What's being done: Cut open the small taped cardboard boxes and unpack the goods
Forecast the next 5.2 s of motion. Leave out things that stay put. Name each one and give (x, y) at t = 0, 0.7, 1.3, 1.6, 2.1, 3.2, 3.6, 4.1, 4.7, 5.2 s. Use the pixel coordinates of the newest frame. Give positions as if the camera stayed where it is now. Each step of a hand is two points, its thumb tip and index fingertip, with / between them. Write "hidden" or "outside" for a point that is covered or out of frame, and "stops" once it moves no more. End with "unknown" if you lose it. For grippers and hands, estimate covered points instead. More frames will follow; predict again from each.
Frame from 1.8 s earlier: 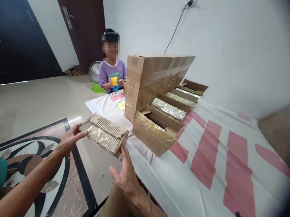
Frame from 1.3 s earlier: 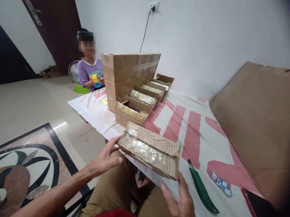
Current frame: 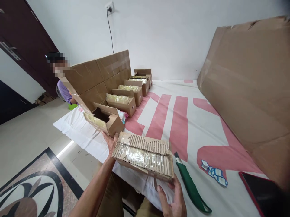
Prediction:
small cardboard box with corrugated flaps: (143, 157) (145, 157) (140, 164) (140, 165) (139, 164) (139, 163) (141, 162) (141, 163) (131, 160) (140, 163)
green utility knife: (191, 186) (191, 186) (191, 186) (191, 186) (191, 186) (187, 182) (196, 186) (189, 175) (126, 152) (143, 156)
right hand: (161, 185)/(170, 172) (161, 184)/(168, 171) (169, 196)/(169, 182) (182, 183)/(187, 176) (163, 162)/(156, 148) (186, 183)/(187, 176) (201, 190)/(198, 183) (170, 175)/(173, 165) (138, 156)/(133, 156) (143, 159)/(144, 156)

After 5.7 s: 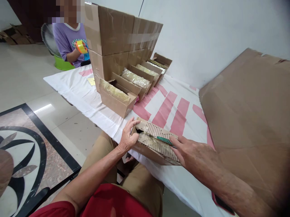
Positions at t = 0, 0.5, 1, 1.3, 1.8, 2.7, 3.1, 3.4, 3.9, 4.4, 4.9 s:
small cardboard box with corrugated flaps: (155, 143) (153, 144) (158, 144) (159, 145) (154, 143) (155, 141) (155, 142) (157, 144) (163, 147) (169, 147) (165, 142)
green utility knife: (165, 140) (160, 139) (207, 153) (188, 166) hidden hidden hidden hidden (233, 197) stops
left hand: (135, 136)/(139, 123) (135, 136)/(139, 123) (136, 135)/(139, 121) (136, 136)/(135, 127) (136, 138)/(135, 131) (136, 138)/(135, 129) (138, 141)/(136, 130) (140, 141)/(139, 136) (145, 142)/(145, 134) (145, 140)/(148, 139) (166, 153)/(172, 151)
right hand: (177, 145)/(172, 144) (168, 143)/(164, 140) (203, 156)/(199, 150) (188, 167)/(186, 163) (165, 146)/(157, 145) (161, 143)/(158, 138) (158, 144)/(158, 137) (160, 148)/(160, 145) (167, 155)/(165, 147) (177, 158)/(171, 143) (177, 159)/(172, 144)

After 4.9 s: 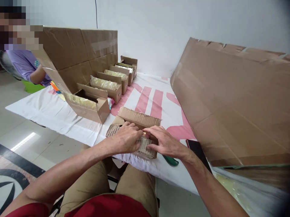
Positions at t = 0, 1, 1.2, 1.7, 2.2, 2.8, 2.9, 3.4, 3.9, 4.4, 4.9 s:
small cardboard box with corrugated flaps: (135, 133) (138, 134) (137, 132) (134, 132) (133, 132) (134, 132) (134, 131) (133, 132) (131, 133) (132, 132) (128, 133)
left hand: (137, 142)/(142, 139) (117, 138)/(125, 123) (122, 138)/(123, 126) (116, 132)/(119, 133) (119, 134)/(118, 133) (119, 133)/(119, 133) (119, 133)/(119, 134) (118, 130)/(116, 134) (111, 124)/(109, 126) (118, 135)/(117, 120) (117, 136)/(119, 132)
right hand: (148, 144)/(142, 133) (158, 150)/(155, 139) (143, 146)/(140, 137) (134, 135)/(130, 136) (133, 135)/(129, 136) (133, 135)/(129, 137) (134, 135)/(129, 137) (134, 135)/(129, 137) (134, 135)/(130, 137) (133, 135)/(131, 134) (115, 128)/(117, 134)

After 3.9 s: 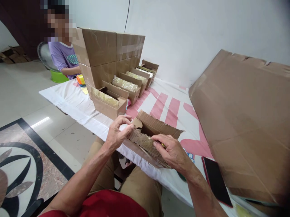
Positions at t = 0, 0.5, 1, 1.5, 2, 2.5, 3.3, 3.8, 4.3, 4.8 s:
small cardboard box with shiny taped top: hidden hidden hidden hidden hidden hidden (86, 101) (86, 101) (83, 100) (76, 99)
left hand: (134, 126)/(131, 127) (137, 138)/(138, 123) (136, 138)/(139, 135) (135, 138)/(138, 135) (137, 139)/(142, 141) (137, 142)/(143, 144) (133, 147)/(141, 145) (131, 139)/(134, 128) (89, 106)/(95, 101) (125, 128)/(132, 125)
right hand: (154, 141)/(149, 142) (153, 141)/(150, 139) (139, 131)/(139, 137) (143, 127)/(144, 135) (147, 141)/(143, 138) (153, 145)/(149, 142) (169, 145)/(162, 139) (156, 146)/(149, 137) unknown

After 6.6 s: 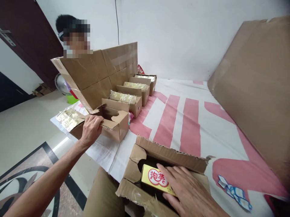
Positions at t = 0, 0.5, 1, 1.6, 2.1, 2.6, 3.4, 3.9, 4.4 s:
yellow snack box: (158, 180) (156, 178) (143, 157) (10, 197) hidden (49, 167) (100, 135) hidden hidden
open small cardboard box: (110, 121) (111, 118) (111, 118) (111, 118) (111, 118) (111, 118) (111, 118) (111, 118) (116, 112)
left hand: (98, 123)/(104, 122) (105, 147)/(102, 136) (98, 155)/(96, 140) (27, 180)/(56, 140) unknown
right hand: (170, 188)/(155, 166) (169, 186)/(154, 165) (161, 171)/(166, 140) (20, 215)/(74, 129) unknown

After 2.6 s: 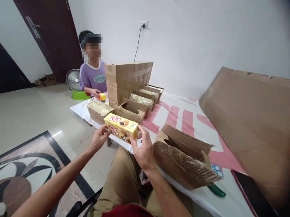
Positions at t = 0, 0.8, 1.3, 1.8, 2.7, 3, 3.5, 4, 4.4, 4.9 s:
small cardboard box with corrugated flaps: (184, 158) (184, 158) (184, 158) (184, 158) (184, 158) (184, 158) (182, 155) (141, 112) (138, 112) (137, 110)
yellow snack box: (121, 128) (126, 123) hidden hidden (149, 111) (149, 111) (149, 111) hidden hidden hidden
open small cardboard box: (130, 113) (130, 113) (130, 113) (136, 109) (145, 102) stops
left hand: (113, 130)/(113, 127) (127, 134)/(120, 125) unknown
right hand: (135, 137)/(139, 125) (136, 140)/(134, 133) (135, 141)/(134, 134) (136, 142)/(134, 138) (134, 158)/(130, 156) outside/(173, 216) (199, 178)/(201, 166) (149, 123)/(152, 115) (144, 130)/(147, 122) (140, 133)/(137, 132)

